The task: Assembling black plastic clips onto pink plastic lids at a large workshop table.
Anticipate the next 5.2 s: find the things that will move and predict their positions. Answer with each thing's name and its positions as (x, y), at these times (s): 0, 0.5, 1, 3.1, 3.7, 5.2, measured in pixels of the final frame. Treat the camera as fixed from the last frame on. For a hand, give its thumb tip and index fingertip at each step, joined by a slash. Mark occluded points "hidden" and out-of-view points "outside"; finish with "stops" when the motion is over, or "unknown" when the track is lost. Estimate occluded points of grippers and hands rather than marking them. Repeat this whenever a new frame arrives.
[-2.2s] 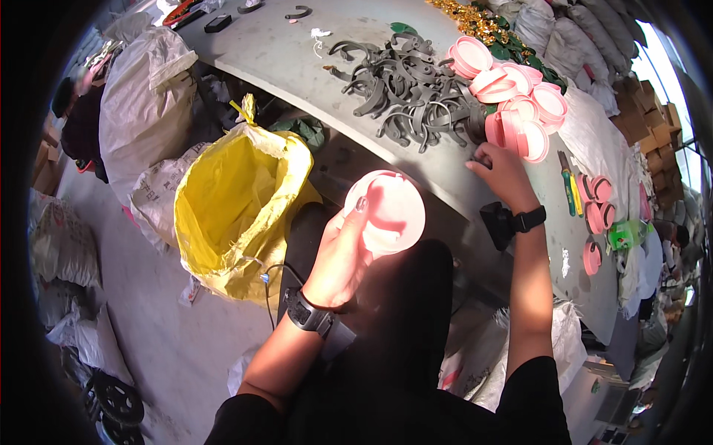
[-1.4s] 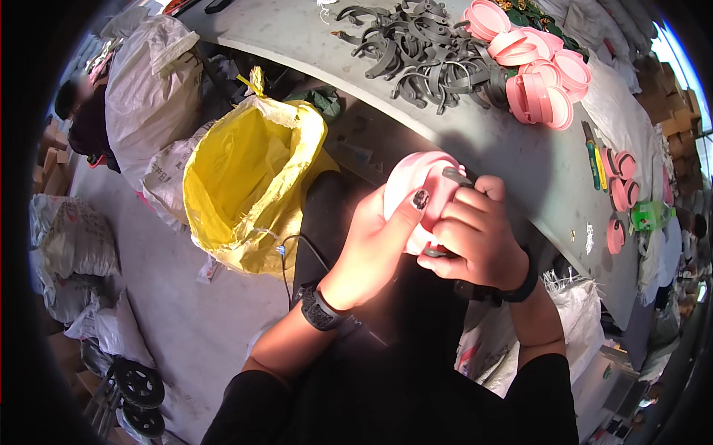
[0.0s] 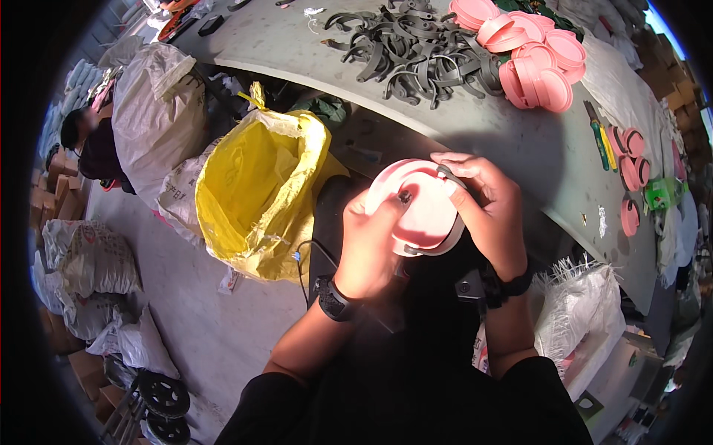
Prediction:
pink plastic lid: (417, 207) (412, 199) (439, 208) (625, 181) stops
black curved plastic clip: (458, 217) (457, 213) hidden (644, 179) (644, 179) hidden
stack of pink plastic lids: (534, 85) (534, 85) (534, 85) (547, 120) (458, 179) (411, 189)
pink plastic lid: hidden hidden hidden (534, 116) (463, 178) (413, 186)
left hand: (402, 198)/(420, 180) (402, 184)/(420, 167) (454, 217)/(450, 209) (452, 186)/(455, 156) (467, 192)/(444, 149) (400, 179)/(403, 152)
right hand: (453, 184)/(451, 170) (443, 203)/(446, 170) (440, 214)/(442, 169) (565, 139)/(568, 119) (498, 212)/(493, 160) (511, 148)/(519, 140)

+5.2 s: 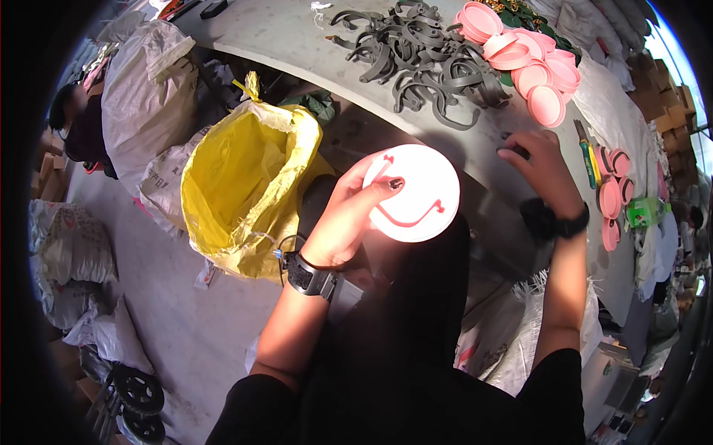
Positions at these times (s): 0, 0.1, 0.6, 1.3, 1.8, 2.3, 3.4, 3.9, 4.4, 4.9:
stack of pink plastic lids: (408, 195) (417, 205) (428, 256) (428, 261) (433, 201) (429, 204) (422, 217) (429, 238) (428, 246) (431, 254)
pink plastic lid: (412, 192) (422, 203) (434, 260) (435, 264) (446, 204) (442, 209) (431, 220) (440, 242) (437, 248) (440, 241)
black curved plastic clip: (517, 145) (517, 167) (480, 246) (466, 258) (485, 220) (480, 221) (465, 244) (442, 257) (439, 258) (443, 235)
left hand: (400, 184)/(404, 157) (407, 190)/(413, 164) (436, 247)/(459, 220) (435, 253)/(454, 228) (435, 213)/(430, 171) (425, 216)/(418, 169) (409, 206)/(427, 180) (424, 230)/(435, 210) (436, 238)/(441, 217) (444, 256)/(444, 216)
right hand: (507, 162)/(514, 154) (502, 205)/(510, 189) (458, 308)/(467, 295) (449, 297)/(464, 290) (450, 236)/(471, 221) (470, 193)/(476, 187) (437, 250)/(450, 216) (434, 267)/(465, 262) (433, 260)/(452, 258) (435, 195)/(433, 181)

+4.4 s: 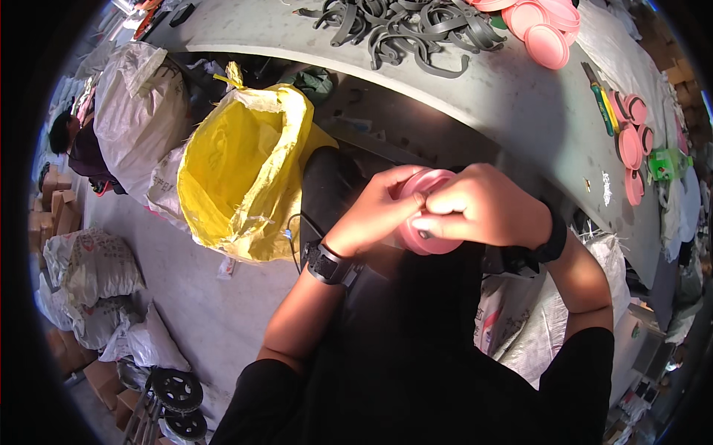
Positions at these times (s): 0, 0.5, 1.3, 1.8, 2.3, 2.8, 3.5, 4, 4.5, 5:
stack of pink plastic lids: (426, 209) (431, 218) (429, 190) (421, 171) (412, 152) (413, 165) (398, 166) (384, 156) (379, 150) (371, 156)
pink plastic lid: (431, 211) (435, 202) (584, 120) (610, 129) stops
black curved plastic clip: (429, 222) (435, 196) (590, 117) (621, 135) stops
pink plastic lid: (546, 47) (546, 47) (546, 47) (542, 45) (498, 123) (443, 162) (525, 104) stops
black curved plastic clip: (442, 72) (442, 72) (442, 72) (442, 72) (442, 72) (442, 72) (442, 72) (444, 56) (438, 168) (420, 175)
left hand: (432, 199)/(438, 175) (444, 219)/(441, 175) (420, 205)/(407, 144) (390, 183)/(408, 145) (389, 160)/(398, 132) (394, 153)/(399, 141) (364, 153)/(375, 154) (333, 138)/(367, 126) (345, 134)/(374, 119) (353, 148)/(358, 136)
right hand: (428, 225)/(451, 221) (423, 152)/(422, 137) (575, 131)/(590, 108) (535, 67)/(547, 52) (535, 108)/(517, 103) (481, 138)/(448, 130) (547, 82)/(556, 72) (451, 77)/(455, 73) (417, 177)/(431, 172) (391, 213)/(403, 203)

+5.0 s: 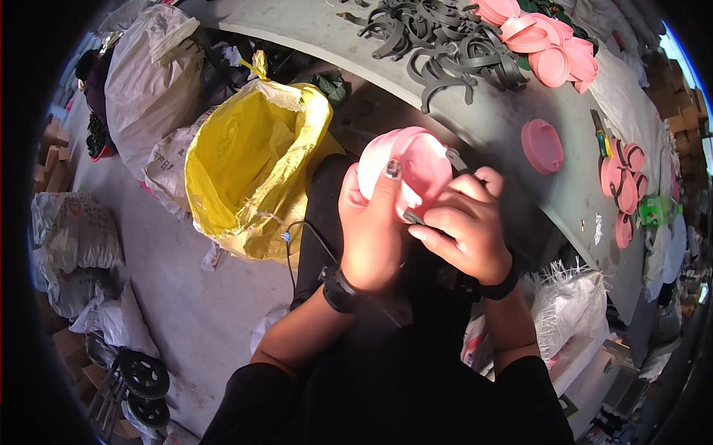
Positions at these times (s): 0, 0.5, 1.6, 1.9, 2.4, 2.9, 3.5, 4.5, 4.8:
stack of pink plastic lids: (405, 172) (398, 173) (417, 183) (411, 185) (411, 182) (423, 190) (421, 194) (431, 198) (432, 201)
black curved plastic clip: (451, 198) (439, 201) (457, 206) (451, 206) (459, 202) (465, 209) (466, 211) (462, 226) (445, 229)
left hand: (390, 162)/(395, 151) (395, 168)/(393, 157) (402, 190)/(397, 171) (396, 187)/(398, 172) (387, 174)/(393, 160) (413, 189)/(404, 170) (410, 189)/(404, 169) (423, 189)/(422, 177) (418, 183)/(425, 178)
right hand: (414, 229)/(428, 221) (405, 223)/(428, 208) (419, 229)/(440, 221) (413, 226)/(432, 218) (453, 183)/(467, 164) (469, 176)/(470, 165) (456, 181)/(467, 171) (461, 191)/(476, 192) (435, 242)/(454, 223)

